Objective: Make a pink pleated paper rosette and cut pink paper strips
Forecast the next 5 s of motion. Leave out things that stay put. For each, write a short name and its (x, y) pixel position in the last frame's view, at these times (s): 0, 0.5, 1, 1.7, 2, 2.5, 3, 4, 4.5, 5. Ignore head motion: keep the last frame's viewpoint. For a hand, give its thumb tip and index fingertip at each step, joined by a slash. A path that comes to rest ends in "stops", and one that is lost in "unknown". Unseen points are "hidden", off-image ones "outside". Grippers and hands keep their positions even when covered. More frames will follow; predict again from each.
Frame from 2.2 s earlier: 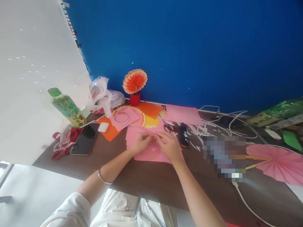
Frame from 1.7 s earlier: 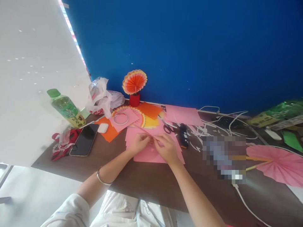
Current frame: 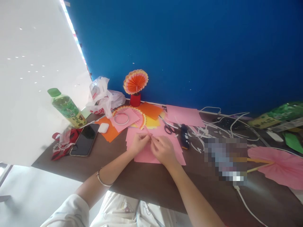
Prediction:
narrow folded pink paper strip: (150, 135) (158, 154) (156, 157) (158, 158) (157, 157) (157, 155) (149, 139) (153, 139) (152, 137) (152, 137)
left hand: (151, 135)/(153, 140) (157, 146)/(159, 149) (156, 148)/(157, 153) (159, 147)/(157, 152) (160, 148)/(159, 153) (161, 147)/(160, 150) (149, 129)/(149, 133) (153, 134)/(151, 133) (149, 130)/(148, 130) (149, 129)/(149, 131)
right hand: (154, 140)/(150, 139) (158, 136)/(152, 139) (155, 139)/(154, 140) (154, 139)/(158, 144) (155, 138)/(158, 143) (159, 134)/(158, 137) (149, 141)/(151, 143) (153, 140)/(151, 144) (154, 139)/(153, 143) (155, 138)/(155, 143)

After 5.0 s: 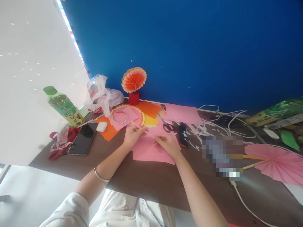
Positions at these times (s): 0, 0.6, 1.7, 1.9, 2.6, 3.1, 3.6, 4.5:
narrow folded pink paper strip: (151, 135) (151, 134) (150, 131) (150, 132) (152, 132) (190, 121) (197, 132) (196, 133)
left hand: (148, 127)/(147, 129) (146, 125)/(148, 128) (141, 122)/(143, 123) (144, 125)/(145, 124) (137, 119)/(144, 118) (130, 117)/(140, 117) (140, 125)/(143, 126) (121, 123)/(123, 122)
right hand: (153, 136)/(153, 141) (155, 135)/(156, 141) (159, 136)/(155, 133) (155, 136)/(153, 133) (159, 133)/(158, 140) (198, 128)/(197, 126) (194, 131)/(195, 126) (165, 133)/(161, 128)

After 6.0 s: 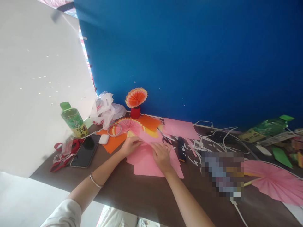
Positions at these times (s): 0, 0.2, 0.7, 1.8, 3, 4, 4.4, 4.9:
wide pink paper strip: (146, 139) (148, 135) (148, 137) (148, 140) (149, 141) (150, 141) (155, 143) (152, 145)
left hand: (142, 143)/(145, 142) (138, 140)/(139, 140) (137, 141)/(136, 141) (136, 138)/(133, 142) (137, 140)/(137, 142) (138, 141)/(138, 143) (145, 144)/(145, 145) (144, 144)/(145, 147)
right hand: (155, 148)/(150, 145) (157, 145)/(158, 140) (160, 142)/(157, 143) (159, 143)/(159, 142) (160, 143)/(161, 141) (162, 140)/(161, 139) (150, 145)/(151, 146) (149, 148)/(150, 149)

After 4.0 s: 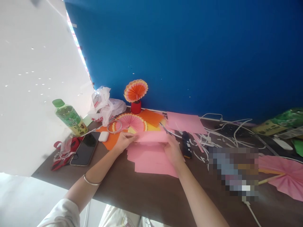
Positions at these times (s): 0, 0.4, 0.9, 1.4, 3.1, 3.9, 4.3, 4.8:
wide pink paper strip: (151, 137) (157, 139) (153, 142) (152, 140) (152, 145) (150, 140) (149, 139) (149, 135)
left hand: (138, 137)/(138, 139) (145, 141)/(145, 142) (145, 140)/(146, 144) (146, 143)/(145, 145) (145, 146)/(145, 150) (143, 141)/(144, 145) (143, 141)/(145, 143) (142, 139)/(143, 142)
right hand: (165, 136)/(163, 135) (151, 141)/(153, 142) (151, 145)/(152, 146) (152, 141)/(154, 145) (166, 137)/(162, 137) (151, 142)/(155, 149) (149, 143)/(154, 150) (147, 144)/(152, 152)

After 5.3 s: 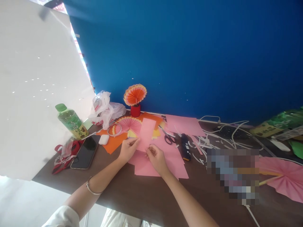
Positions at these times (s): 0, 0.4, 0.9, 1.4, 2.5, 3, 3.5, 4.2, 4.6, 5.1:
wide pink paper strip: (146, 135) (151, 144) (150, 146) (147, 146) (147, 139) (146, 141) (148, 143) stops
left hand: (140, 140)/(141, 143) (144, 146)/(143, 151) (142, 145)/(143, 149) (139, 143)/(141, 147) (136, 139)/(135, 140) (136, 137)/(133, 135) (137, 141)/(139, 138) (139, 143)/(141, 144) (138, 143)/(141, 144) (142, 147)/(142, 148)
right hand: (146, 148)/(148, 153) (156, 143)/(156, 147) (161, 141)/(160, 146) (158, 144)/(158, 136) (156, 143)/(155, 144) (155, 143)/(155, 142) (157, 143)/(156, 144) (158, 143)/(158, 143) stops

